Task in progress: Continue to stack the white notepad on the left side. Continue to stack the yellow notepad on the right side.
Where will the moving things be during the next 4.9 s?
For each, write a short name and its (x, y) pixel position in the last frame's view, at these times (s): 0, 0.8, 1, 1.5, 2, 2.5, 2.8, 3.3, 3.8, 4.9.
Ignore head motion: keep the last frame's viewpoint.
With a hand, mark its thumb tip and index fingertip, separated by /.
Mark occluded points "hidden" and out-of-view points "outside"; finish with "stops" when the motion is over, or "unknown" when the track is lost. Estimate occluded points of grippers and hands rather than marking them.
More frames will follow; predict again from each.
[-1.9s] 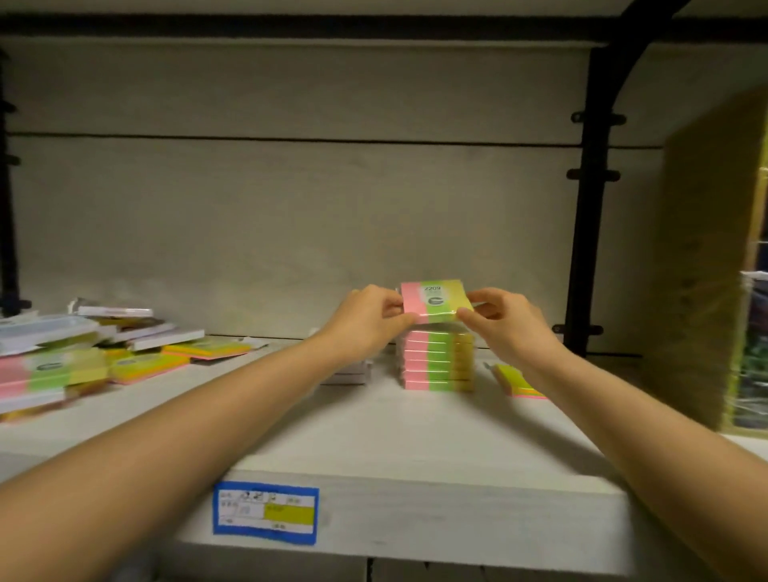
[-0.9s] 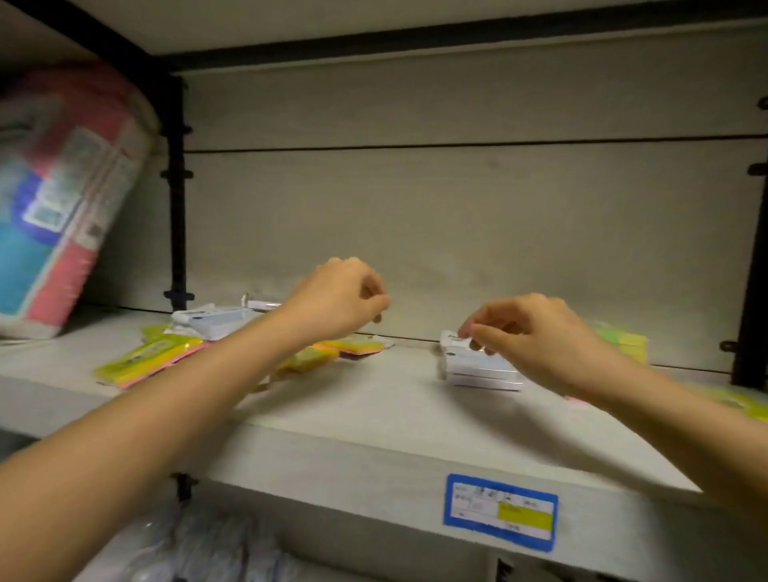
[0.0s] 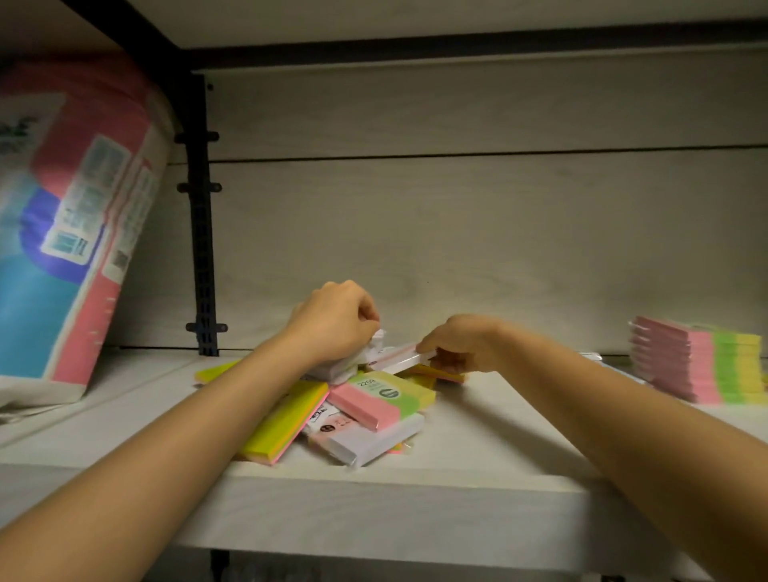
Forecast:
white notepad with pink band: (398, 358) (499, 294) (553, 266) (599, 313) (580, 356) (595, 364) stops
yellow notepad: (438, 373) (438, 373) (438, 373) (438, 373) (438, 373) (438, 373) (438, 373) (447, 364) (492, 319) outside
left hand: (374, 318)/(381, 327) (472, 307)/(471, 302) (524, 277)/(506, 261) (602, 340)/(598, 313) (584, 373)/(557, 385) (551, 343)/(538, 369) (426, 338)/(425, 345) (416, 353)/(406, 357) (466, 335)/(470, 330) outside
right hand: (418, 353)/(425, 351) (532, 323)/(524, 313) (593, 288)/(588, 272) (624, 332)/(607, 328) (615, 357)/(614, 365) (600, 343)/(589, 339) (472, 354)/(514, 367) (442, 381)/(479, 364) (527, 340)/(521, 306) outside

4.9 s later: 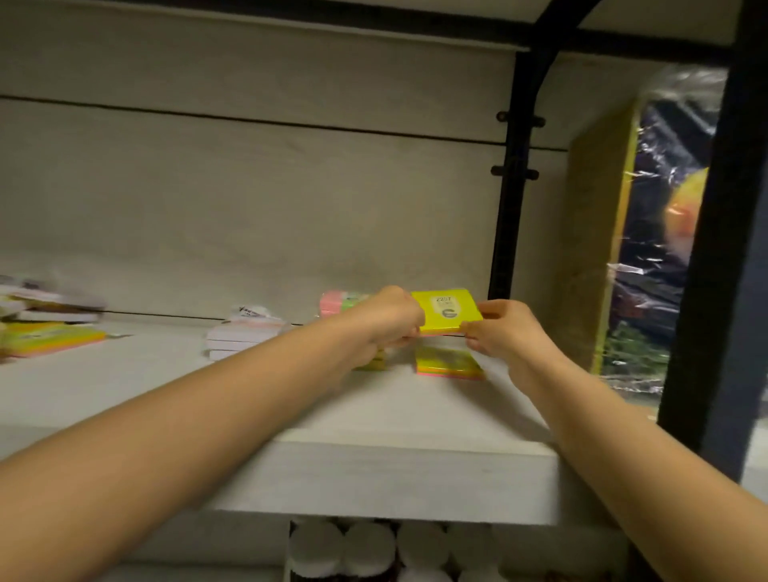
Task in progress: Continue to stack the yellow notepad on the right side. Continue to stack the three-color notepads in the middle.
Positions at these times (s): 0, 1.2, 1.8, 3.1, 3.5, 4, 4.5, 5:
yellow notepad: (445, 310) (439, 354) stops
three-color notepad: hidden hidden outside (253, 257) (355, 284) (356, 295) stops
left hand: (419, 325)/(424, 326) (55, 270)/(65, 289) outside (229, 281)/(243, 265) (333, 294)/(337, 297) (327, 293)/(306, 305) (36, 281)/(48, 298) outside
right hand: (463, 326)/(452, 316) (162, 310)/(141, 343) outside (271, 277)/(291, 254) (365, 288)/(376, 285) (371, 285)/(388, 274) (129, 294)/(131, 313) outside/(72, 348)

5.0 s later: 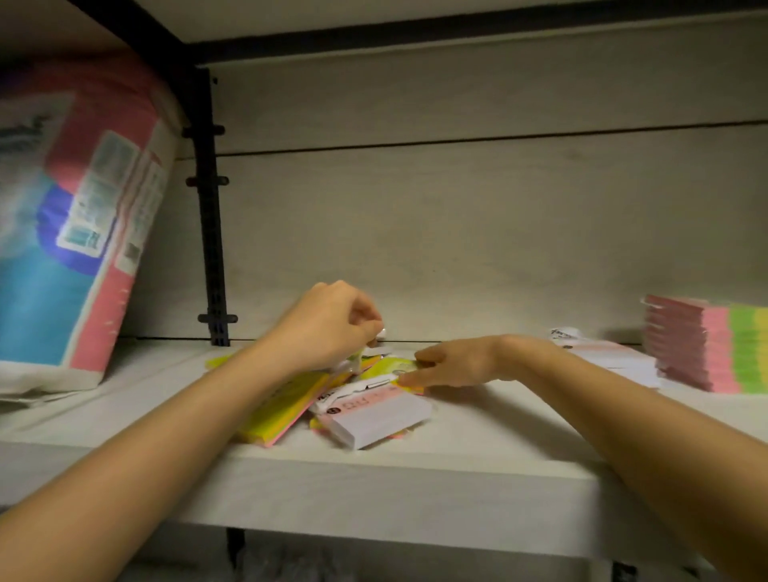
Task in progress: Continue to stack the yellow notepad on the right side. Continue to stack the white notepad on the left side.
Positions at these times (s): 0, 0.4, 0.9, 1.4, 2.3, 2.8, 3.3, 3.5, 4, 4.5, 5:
yellow notepad: (394, 370) (434, 364) (472, 301) (609, 275) outside outside hidden hidden hidden outside outside
white notepad with pink band: (372, 412) (372, 412) (372, 412) (372, 412) (372, 412) (372, 412) (372, 412) (370, 413) (364, 416) (402, 360) (508, 345)
left hand: (383, 320)/(383, 326) (398, 318)/(399, 320) (446, 311)/(452, 310) (586, 290)/(589, 276) outside outside (766, 327)/(754, 327) (513, 332)/(514, 337) (355, 391)/(284, 430) (376, 403)/(350, 398) (500, 391)/(473, 378)
right hand: (395, 379)/(419, 380) (435, 369)/(429, 336) (502, 288)/(507, 256) (664, 314)/(652, 270) outside outside outside (639, 375)/(615, 394) (375, 401)/(394, 426) (427, 385)/(440, 337) (541, 390)/(546, 319)

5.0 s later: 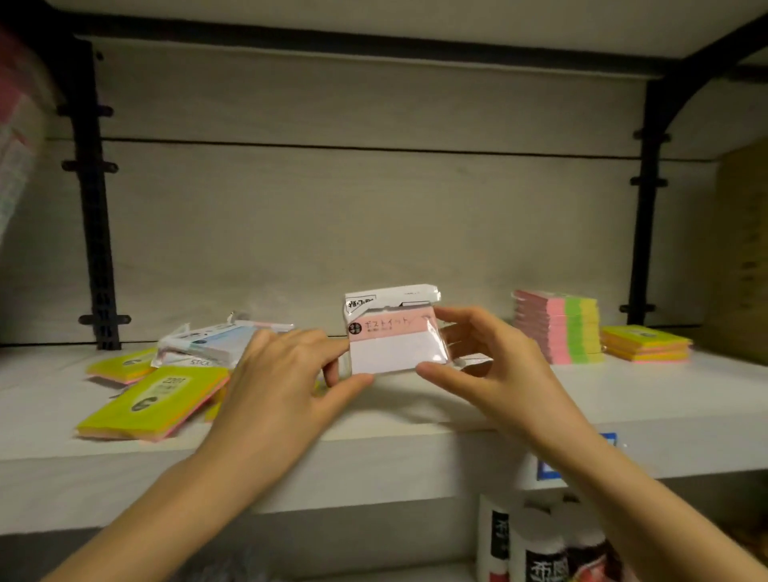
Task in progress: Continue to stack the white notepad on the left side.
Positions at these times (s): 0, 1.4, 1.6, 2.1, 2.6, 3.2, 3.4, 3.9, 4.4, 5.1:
white notepad with pink band: (395, 331) (483, 328) (480, 329) (480, 329) (480, 329) (480, 329) (480, 329) (480, 329) hidden hidden
white notepad with blue band: (216, 343) (216, 343) (216, 343) (216, 343) (238, 339) (297, 297) (357, 288) (500, 278) (481, 309) (479, 319)
left hand: (382, 368)/(364, 360) (458, 326)/(448, 345) (417, 302)/(411, 312) (196, 323)/(167, 344) (203, 339)/(204, 315) (265, 325)/(268, 316) (339, 333)/(333, 309) (487, 310)/(477, 289) (468, 327)/(462, 318) (409, 287)/(401, 303)
right hand: (416, 366)/(422, 307) (503, 323)/(503, 318) (483, 314)/(472, 314) (255, 316)/(280, 341) (264, 323)/(262, 331) (324, 304)/(334, 294) (385, 296)/(396, 293) (521, 292)/(540, 284) (507, 320)/(527, 334) (512, 283)/(499, 249)

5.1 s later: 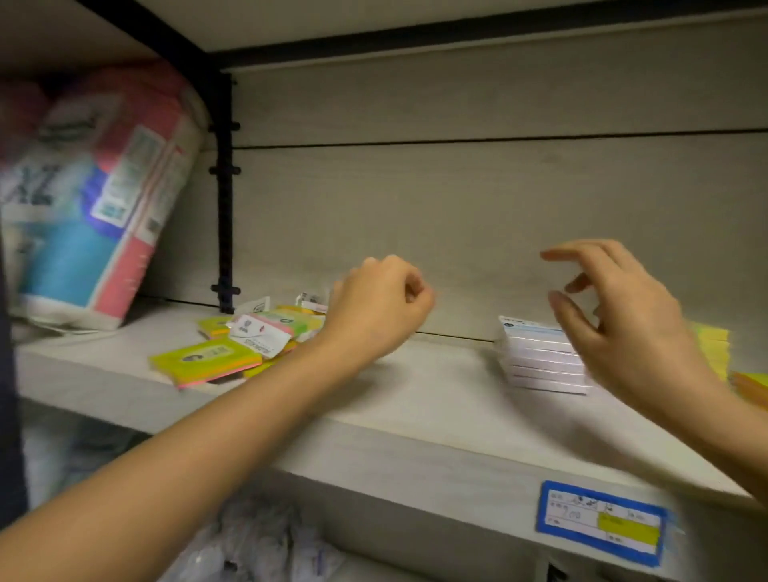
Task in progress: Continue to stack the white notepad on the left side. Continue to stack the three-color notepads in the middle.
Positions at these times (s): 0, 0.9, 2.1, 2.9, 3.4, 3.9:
three-color notepad: (288, 322) (280, 319) (427, 267) (680, 274) (655, 310) (665, 317)
left hand: (431, 284)/(423, 301) (262, 315)/(265, 314) (409, 305)/(414, 293) (676, 291)/(665, 282) (640, 311)/(619, 341) (505, 278)/(514, 290)
right hand: (549, 291)/(540, 249) (275, 322)/(311, 329) (460, 282)/(470, 276) (715, 280)/(715, 274) (701, 310)/(685, 325) (648, 303)/(629, 313)

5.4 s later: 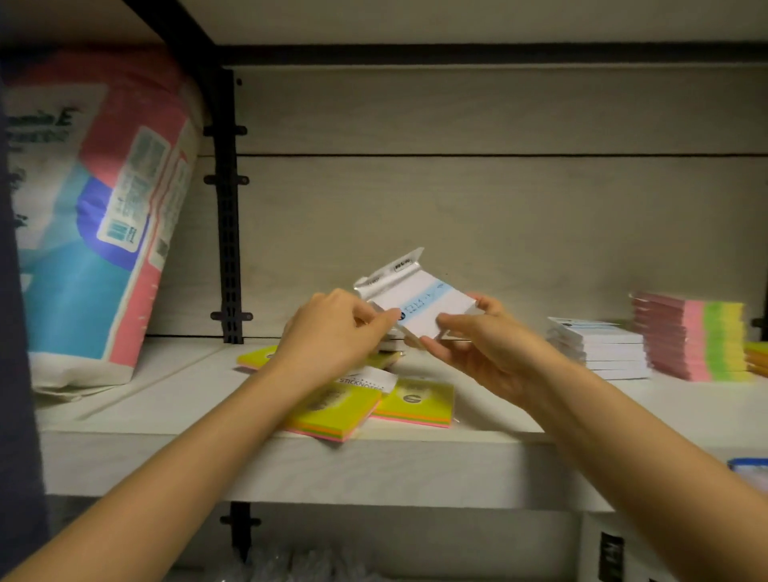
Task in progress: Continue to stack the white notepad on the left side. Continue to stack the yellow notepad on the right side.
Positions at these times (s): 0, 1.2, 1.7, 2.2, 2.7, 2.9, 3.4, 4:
white notepad with blue band: (418, 300) (607, 295) (599, 317) stops
yellow notepad: (332, 408) (332, 408) (332, 408) (332, 408) (332, 408) (330, 406) (330, 373) (409, 328)
left hand: (397, 307)/(382, 344) (602, 317)/(604, 304) (590, 327)/(572, 345) (577, 304)/(568, 326) (338, 340)/(309, 356) (319, 389)/(287, 406) (304, 381)/(316, 364) (390, 353)/(375, 339)
right hand: (430, 325)/(446, 295) (632, 311)/(640, 304) (626, 323)/(628, 323) (639, 317)/(622, 310) (398, 362)/(402, 370) (350, 398)/(385, 399) (352, 355)/(350, 301) (444, 349)/(447, 318)

